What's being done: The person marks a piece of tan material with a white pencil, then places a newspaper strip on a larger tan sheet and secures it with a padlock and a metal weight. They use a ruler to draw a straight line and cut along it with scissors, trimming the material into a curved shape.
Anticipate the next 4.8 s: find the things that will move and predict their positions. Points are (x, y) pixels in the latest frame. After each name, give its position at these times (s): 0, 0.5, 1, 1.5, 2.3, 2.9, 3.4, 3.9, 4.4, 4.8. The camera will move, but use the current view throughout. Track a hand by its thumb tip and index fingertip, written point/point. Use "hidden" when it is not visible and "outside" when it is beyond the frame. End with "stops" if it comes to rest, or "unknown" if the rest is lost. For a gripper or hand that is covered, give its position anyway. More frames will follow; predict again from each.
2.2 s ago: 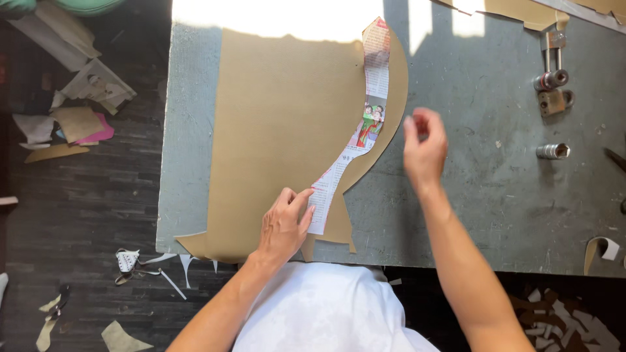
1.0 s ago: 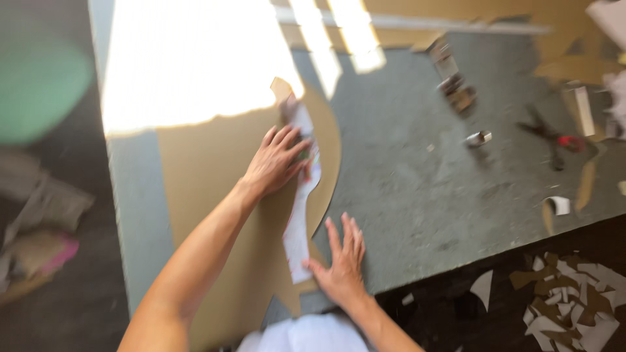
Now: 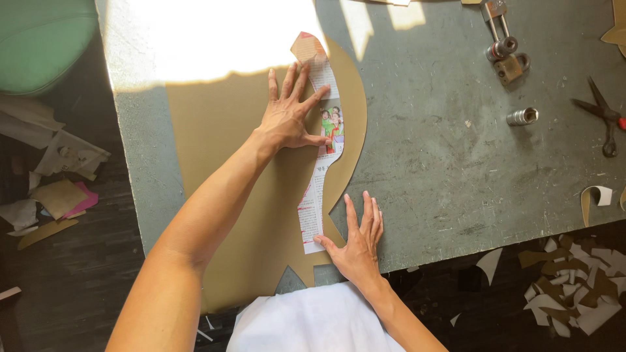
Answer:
silver metal socket: (522, 117) (522, 117) (522, 117) (522, 117) (522, 117) (402, 166) (308, 244) (323, 223) stops
brass padlock with short shackle: (511, 67) (511, 67) (511, 67) (511, 67) (511, 67) (511, 67) (511, 67) (511, 67) (500, 61) (492, 81)
left hand: (326, 146)/(328, 86) (324, 146)/(324, 78) (327, 143)/(324, 74) (332, 138)/(330, 85) (317, 242)/(318, 215) (314, 250)/(309, 209) (311, 252)/(304, 210) (309, 185)/(323, 173) (327, 136)/(338, 114) (339, 145)/(343, 105)
right hand: (315, 238)/(349, 194) (317, 236)/(349, 193) (320, 236)/(353, 192) (325, 231)/(358, 188) (470, 136)/(514, 117) (400, 171)/(409, 156) (314, 251)/(304, 227) (440, 178)/(448, 158) (486, 70)/(519, 50) (485, 91)/(498, 83)

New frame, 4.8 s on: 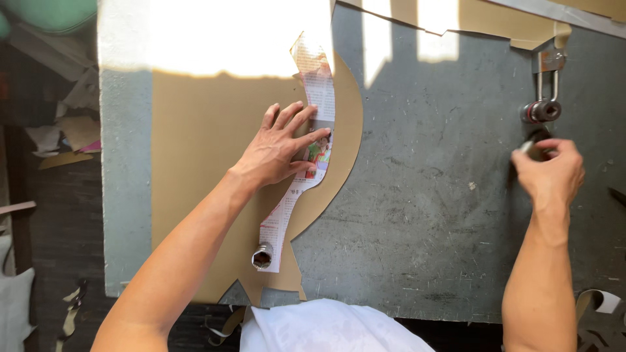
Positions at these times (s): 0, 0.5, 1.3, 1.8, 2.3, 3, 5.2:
brass padlock with short shackle: (535, 147) (312, 164) (326, 151) stops
padlock with long shackle: (549, 68) (549, 68) (567, 69) (507, 14) (337, 49) (336, 42) (336, 42)
left hand: (312, 175)/(329, 135) (305, 184)/(321, 122) (323, 111)/(329, 80) (329, 114)/(322, 63) (336, 122)/(312, 56) (378, 222)/(389, 203) (405, 260)/(407, 247)
right hand: (519, 156)/(540, 151) (308, 183)/(319, 137) (540, 83)/(587, 64) (491, 34)/(515, 5) (338, 70)/(331, 61) outside unknown

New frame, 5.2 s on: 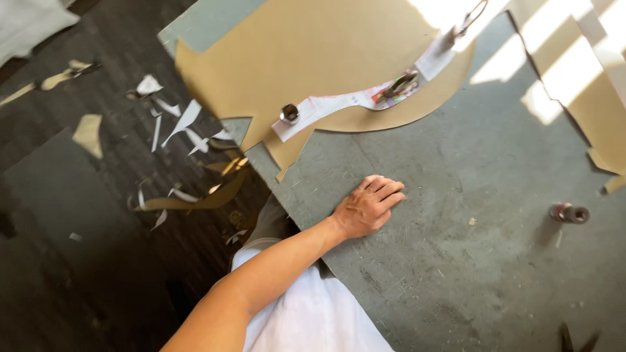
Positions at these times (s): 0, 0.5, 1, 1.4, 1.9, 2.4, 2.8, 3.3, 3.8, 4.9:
long metal ruler: hidden (269, 82) (267, 80) (270, 81) (269, 85) (273, 87) (272, 92) (269, 83) (254, 57) (379, 95)
white pencil: hidden (371, 255) (365, 219) (370, 225) (371, 227) (367, 199) (299, 144) (281, 119) (345, 176) (247, 194)
left hand: (385, 209)/(399, 196) (265, 133)/(273, 123) (298, 99)/(317, 81) (274, 99)/(286, 84) (274, 102)/(281, 91) (277, 103)/(282, 96) (275, 103)/(282, 98) (269, 98)/(284, 99) (267, 97)/(276, 94) (377, 64)/(417, 27)

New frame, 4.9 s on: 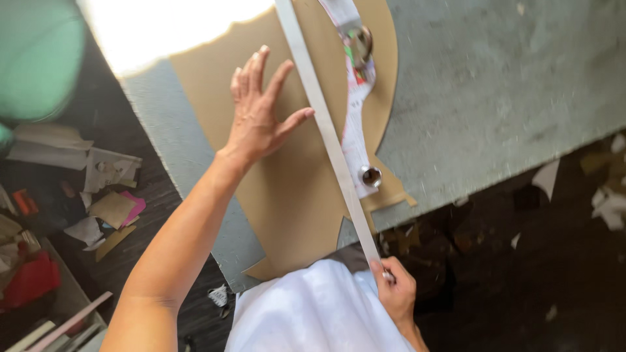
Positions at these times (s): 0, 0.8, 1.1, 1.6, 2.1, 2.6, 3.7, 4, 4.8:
long metal ruler: (321, 112) (309, 122) (309, 122) (309, 123) (310, 124) (310, 123) (310, 126) (313, 128) (305, 136)
white pencil: (388, 277) (372, 264) (373, 263) (373, 263) (371, 259) (365, 239) (367, 232) (366, 207) (321, 140)
left hand: (312, 116)/(292, 64) (313, 143)/(282, 64) stops
right hand: (373, 264)/(376, 268) (363, 251)/(364, 256) (363, 250)/(365, 255) (363, 250)/(364, 255) (362, 251)/(365, 252) (351, 254)/(363, 227) (360, 249)/(368, 223) (370, 230)/(371, 209) (337, 166)/(333, 154)

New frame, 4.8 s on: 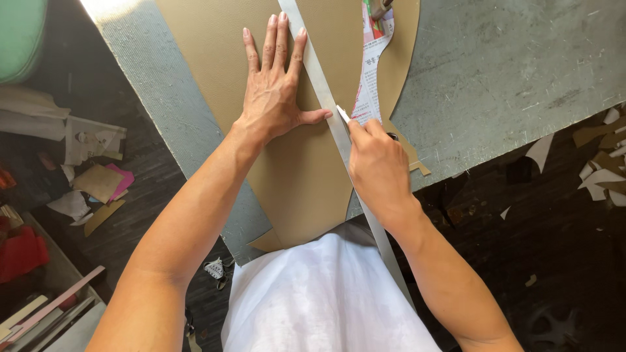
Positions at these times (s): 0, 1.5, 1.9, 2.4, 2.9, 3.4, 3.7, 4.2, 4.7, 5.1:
long metal ruler: (332, 112) outside (621, 30) stops
white pencil: (345, 116) (593, 57) outside outside stops
scissors with red and black handles: hidden outside outside outside outside (489, 178) (475, 185) (472, 184) (472, 183) (459, 188)
left hand: (330, 120)/(298, 30) (236, 111)/(210, 94) (320, 206)/(311, 195) (398, 214)/(376, 206) (410, 200)/(418, 194) (424, 206)/(427, 200) (427, 206)/(429, 199) (430, 204)/(433, 200) stops
right hand: (360, 145)/(355, 131) (604, 74)/(602, 71) outside unknown

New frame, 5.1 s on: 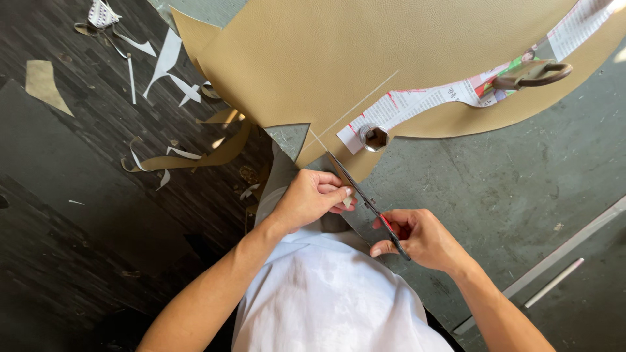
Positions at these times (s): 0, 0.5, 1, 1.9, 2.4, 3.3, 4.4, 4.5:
silver metal socket: (375, 138) (375, 138) (375, 138) (383, 116) (383, 108) (379, 105) stops
scissors with red and black handles: (372, 207) (362, 198) (354, 186) (356, 218) (327, 190) (326, 183) (339, 169) (345, 160)
left hand: (349, 191)/(352, 193) (349, 191)/(352, 193) (349, 191)/(353, 193) (382, 122)/(424, 108) (376, 119)/(421, 105) (374, 116)/(419, 101) stops
right hand: (371, 254)/(379, 234) (363, 242)/(371, 226) (352, 230)/(355, 211) (335, 257)/(345, 245) (285, 204)/(300, 197) (286, 190)/(303, 188) (297, 169)/(312, 172) (302, 163)/(316, 167)

